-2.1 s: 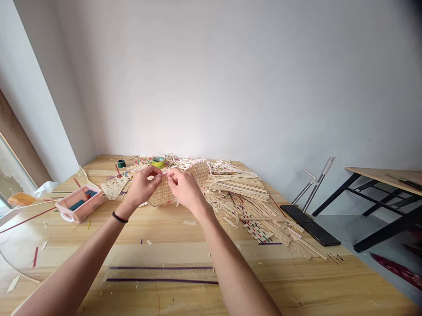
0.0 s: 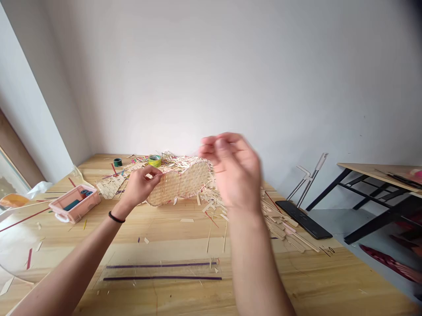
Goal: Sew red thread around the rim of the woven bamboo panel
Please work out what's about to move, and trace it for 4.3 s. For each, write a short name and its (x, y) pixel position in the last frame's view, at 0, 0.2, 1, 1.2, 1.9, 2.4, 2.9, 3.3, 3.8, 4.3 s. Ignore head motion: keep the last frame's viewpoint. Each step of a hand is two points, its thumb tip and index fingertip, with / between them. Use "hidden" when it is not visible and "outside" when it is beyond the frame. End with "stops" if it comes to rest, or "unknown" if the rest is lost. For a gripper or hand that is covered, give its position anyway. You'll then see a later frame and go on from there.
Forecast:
needle with red thread: (200, 147) (202, 147) (212, 147) (214, 147) (165, 175) (165, 175) (164, 175) (163, 175) (163, 176) (168, 174)
left hand: (163, 174)/(162, 177) (160, 173)/(160, 177) (162, 173)/(162, 175) (163, 173)/(160, 174) (162, 175)/(161, 176) (161, 175)/(163, 177) (161, 176)/(162, 179) (162, 176)/(162, 181) (161, 178)/(163, 182) (166, 180)/(168, 183)

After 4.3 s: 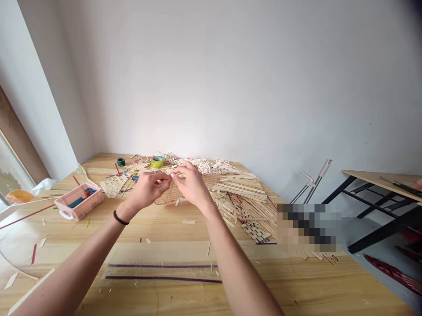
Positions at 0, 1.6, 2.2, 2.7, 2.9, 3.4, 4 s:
needle with red thread: (171, 175) (327, 160) (167, 175) stops
left hand: (170, 181)/(172, 184) (164, 177)/(165, 178) stops
right hand: (172, 174)/(169, 176) (315, 138)/(299, 149) (171, 176)/(167, 177) (170, 179)/(166, 180) stops

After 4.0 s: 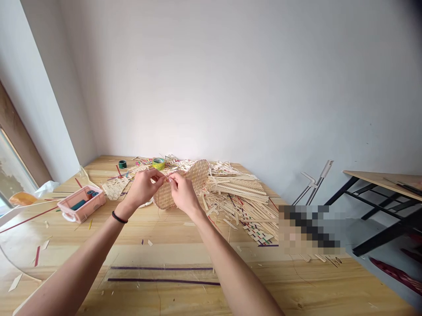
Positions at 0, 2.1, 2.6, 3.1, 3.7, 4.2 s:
needle with red thread: (167, 177) (262, 158) hidden hidden (168, 177) (169, 176)
right hand: (171, 180)/(166, 183) (273, 142)/(271, 148) unknown

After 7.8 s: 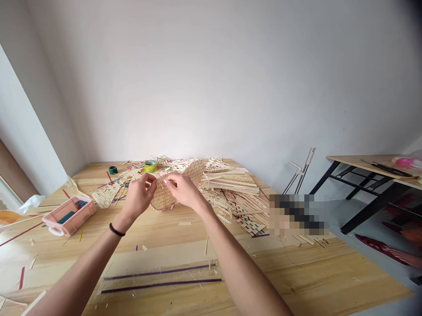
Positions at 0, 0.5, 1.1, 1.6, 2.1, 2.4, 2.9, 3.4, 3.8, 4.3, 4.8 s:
needle with red thread: (162, 181) (162, 185) (161, 185) (161, 184) (161, 182) (161, 182) (162, 182) (170, 172) (167, 179) (167, 179) (172, 168)
left hand: (158, 181)/(156, 184) (158, 181)/(156, 184) (158, 181)/(157, 184) (159, 182)/(158, 185) (160, 183)/(160, 186) (160, 183)/(160, 186) (161, 183)/(160, 186) (162, 184)/(161, 186) (164, 185)/(164, 187) stops
right hand: (165, 181)/(168, 190) (163, 189)/(163, 193) (162, 188)/(163, 193) (162, 187)/(163, 192) (162, 185)/(164, 191) (163, 186)/(163, 190) (165, 183)/(164, 188) (172, 172)/(171, 178) (170, 176)/(168, 180) (168, 179)/(167, 183) (173, 168)/(172, 174)

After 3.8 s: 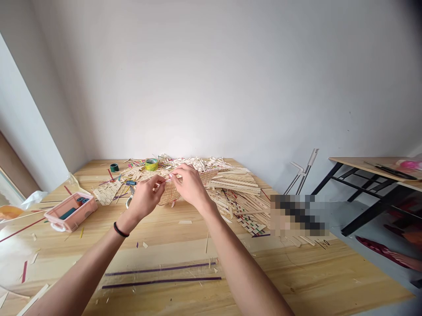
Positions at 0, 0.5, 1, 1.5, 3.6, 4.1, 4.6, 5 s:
needle with red thread: (168, 176) (168, 177) (173, 166) (187, 158) hidden (187, 161) (166, 179) (164, 178)
right hand: (171, 174)/(169, 178) (169, 177)/(168, 181) (174, 166)/(173, 172) (191, 154)/(189, 161) unknown

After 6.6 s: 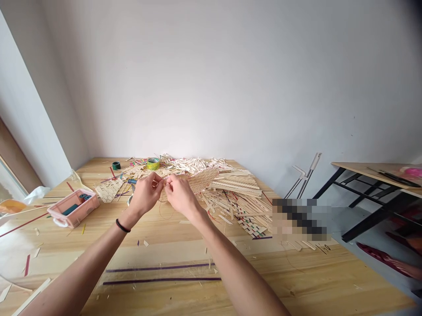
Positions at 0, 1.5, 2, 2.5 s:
needle with red thread: (164, 180) (165, 179) (170, 177) (172, 173)
right hand: (169, 186)/(167, 189) (168, 182)/(165, 186) (174, 177)/(173, 180) (174, 173)/(172, 177)

